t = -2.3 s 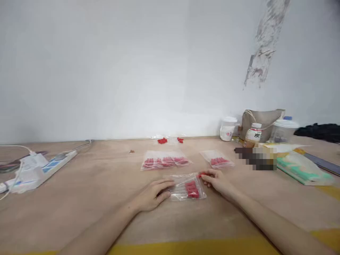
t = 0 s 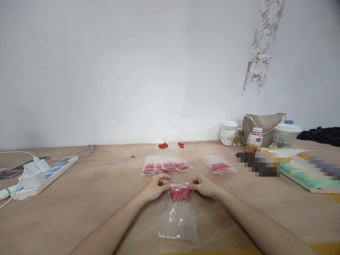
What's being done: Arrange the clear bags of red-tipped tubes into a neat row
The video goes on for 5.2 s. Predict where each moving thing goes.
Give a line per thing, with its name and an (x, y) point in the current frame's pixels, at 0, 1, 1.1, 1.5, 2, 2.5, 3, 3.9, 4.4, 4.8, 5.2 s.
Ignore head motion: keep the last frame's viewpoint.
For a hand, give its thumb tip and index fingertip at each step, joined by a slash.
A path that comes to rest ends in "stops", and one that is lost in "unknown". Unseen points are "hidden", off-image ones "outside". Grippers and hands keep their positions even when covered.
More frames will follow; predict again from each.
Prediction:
clear bag of red-tipped tubes: (179, 209) (191, 201) (193, 201) (197, 189) (186, 186) (176, 175) (175, 171) (178, 172) stops
clear bag of red-tipped tubes: (180, 164) (180, 164) (179, 164) (197, 163) (201, 162) stops
pile of clear bags of red-tipped tubes: (157, 166) (157, 166) (157, 166) (157, 166) (141, 169) (138, 169) stops
left hand: (174, 185)/(172, 180) (189, 208)/(204, 203) (187, 207)/(205, 208) (186, 182)/(197, 179) (165, 173)/(166, 170) (169, 192)/(173, 180) (169, 182)/(170, 181) (169, 180)/(170, 181) (173, 180)/(176, 176) (176, 178)/(179, 179) (181, 178)/(184, 179)
right hand: (185, 186)/(191, 190) (186, 172)/(179, 164) (185, 169)/(177, 166) (205, 168)/(202, 168) (192, 200)/(184, 187) (184, 195)/(179, 175) (189, 178)/(191, 182) (191, 178)/(190, 181) (188, 177)/(187, 181) stops

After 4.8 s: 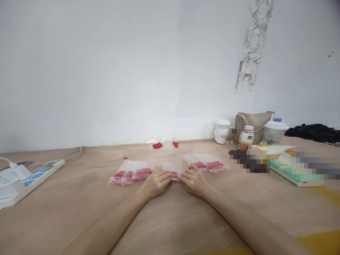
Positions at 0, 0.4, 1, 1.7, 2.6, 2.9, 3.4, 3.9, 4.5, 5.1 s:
clear bag of red-tipped tubes: (173, 171) (173, 171) (172, 171) (174, 171) (162, 163) stops
clear bag of red-tipped tubes: (194, 162) (194, 162) (194, 162) (194, 162) (194, 161) (194, 161) (184, 166) stops
left hand: (170, 179)/(173, 180) (175, 179)/(178, 179) (174, 179)/(175, 179) (167, 180)/(167, 178) (183, 170)/(184, 169) (184, 169)/(183, 170) (178, 174)/(178, 173) (176, 171)/(176, 174) stops
right hand: (181, 177)/(181, 180) (182, 178)/(183, 181) (184, 177)/(183, 180) (184, 177)/(188, 177) (195, 171)/(188, 170) (197, 172)/(191, 166) (194, 170)/(192, 172) (197, 168)/(195, 172) (196, 170)/(197, 173) (184, 171)/(186, 176)

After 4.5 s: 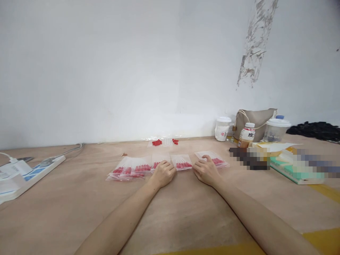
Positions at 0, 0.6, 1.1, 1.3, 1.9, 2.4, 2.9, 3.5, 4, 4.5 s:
clear bag of red-tipped tubes: (182, 162) (181, 163) (182, 162) (182, 162) (181, 159) (162, 162) stops
clear bag of red-tipped tubes: (212, 159) (212, 159) (212, 159) (212, 159) (209, 159) (208, 158) (187, 162) stops
left hand: (175, 169)/(172, 173) (177, 169)/(175, 173) (176, 169)/(176, 172) (176, 169)/(176, 172) (168, 166)/(176, 163) (157, 172)/(158, 167) (184, 171)/(184, 170) (180, 168)/(178, 172) stops
right hand: (195, 167)/(195, 170) (182, 168)/(184, 173) (190, 166)/(191, 169) (194, 165)/(194, 167) (208, 173)/(204, 161) (206, 164)/(201, 166) (198, 169)/(191, 165) (198, 166)/(199, 169) (185, 169)/(185, 171) (188, 167)/(189, 170)

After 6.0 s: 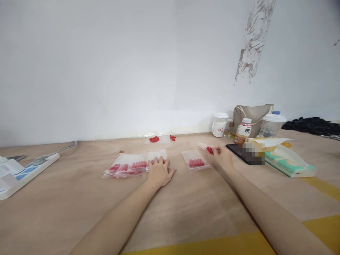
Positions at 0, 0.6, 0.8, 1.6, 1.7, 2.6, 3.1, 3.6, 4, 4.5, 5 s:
clear bag of red-tipped tubes: (208, 149) (181, 161) (182, 161) (181, 159) (181, 159) (182, 158) (184, 159) (183, 159) (183, 160) (182, 159) (179, 158)
left hand: (175, 168)/(169, 162) (177, 169)/(180, 160) (176, 170)/(182, 163) (175, 166)/(176, 164) (173, 166)/(177, 161) (178, 170)/(176, 169) (176, 168)/(177, 169) (176, 167)/(177, 166) (176, 168)/(177, 168) (176, 169)/(179, 167) (173, 172)/(180, 165)
right hand: (213, 148)/(211, 151) (183, 171)/(182, 165) (191, 171)/(183, 162) (190, 169)/(186, 164) (186, 168)/(185, 165) (183, 167)/(184, 166) (180, 165)/(180, 166) (181, 166)/(179, 165) (186, 165)/(184, 164) (191, 163)/(189, 165) (192, 169)/(187, 166)

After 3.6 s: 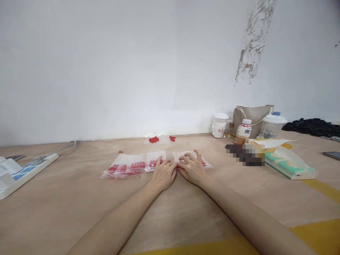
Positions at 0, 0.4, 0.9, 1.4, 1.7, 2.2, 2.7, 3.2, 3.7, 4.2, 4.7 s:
left hand: (175, 168)/(176, 167) (175, 169)/(175, 168) (175, 169)/(178, 167) (172, 173)/(179, 166) (174, 172)/(177, 169) (172, 170)/(173, 168) (170, 166)/(171, 168) (170, 165)/(170, 169) (173, 167)/(172, 170) (171, 168)/(172, 171) (166, 174)/(167, 155)
right hand: (179, 166)/(178, 166) (185, 166)/(183, 165) (190, 164)/(188, 166) (191, 169)/(186, 167) (191, 166)/(189, 168) (191, 164)/(190, 167) (189, 165)/(190, 168) (191, 163)/(192, 167) (178, 166)/(179, 169) (189, 165)/(188, 166) (186, 167)/(182, 160)

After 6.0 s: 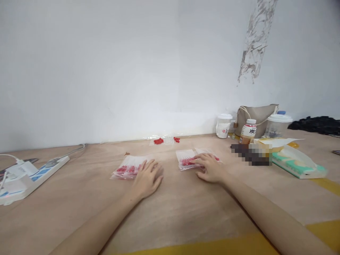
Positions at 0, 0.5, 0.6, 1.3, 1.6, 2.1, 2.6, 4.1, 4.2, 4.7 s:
clear bag of red-tipped tubes: (147, 166) (152, 165) (161, 165) (169, 164) stops
left hand: (161, 176)/(163, 166) (162, 168)/(164, 170) (168, 169)/(172, 170) (160, 173)/(164, 172) (159, 173)/(162, 174) (159, 172)/(159, 174) (160, 173)/(159, 175) (162, 171)/(161, 172) (162, 170)/(160, 172) (159, 174)/(161, 172)
right hand: (199, 169)/(192, 162) (191, 163)/(184, 160) (193, 162)/(187, 159) (178, 168)/(181, 171) (181, 168)/(183, 172) (181, 168)/(180, 170) (180, 168)/(179, 171) (182, 168)/(178, 171) (182, 167)/(178, 170) (176, 167)/(173, 168)

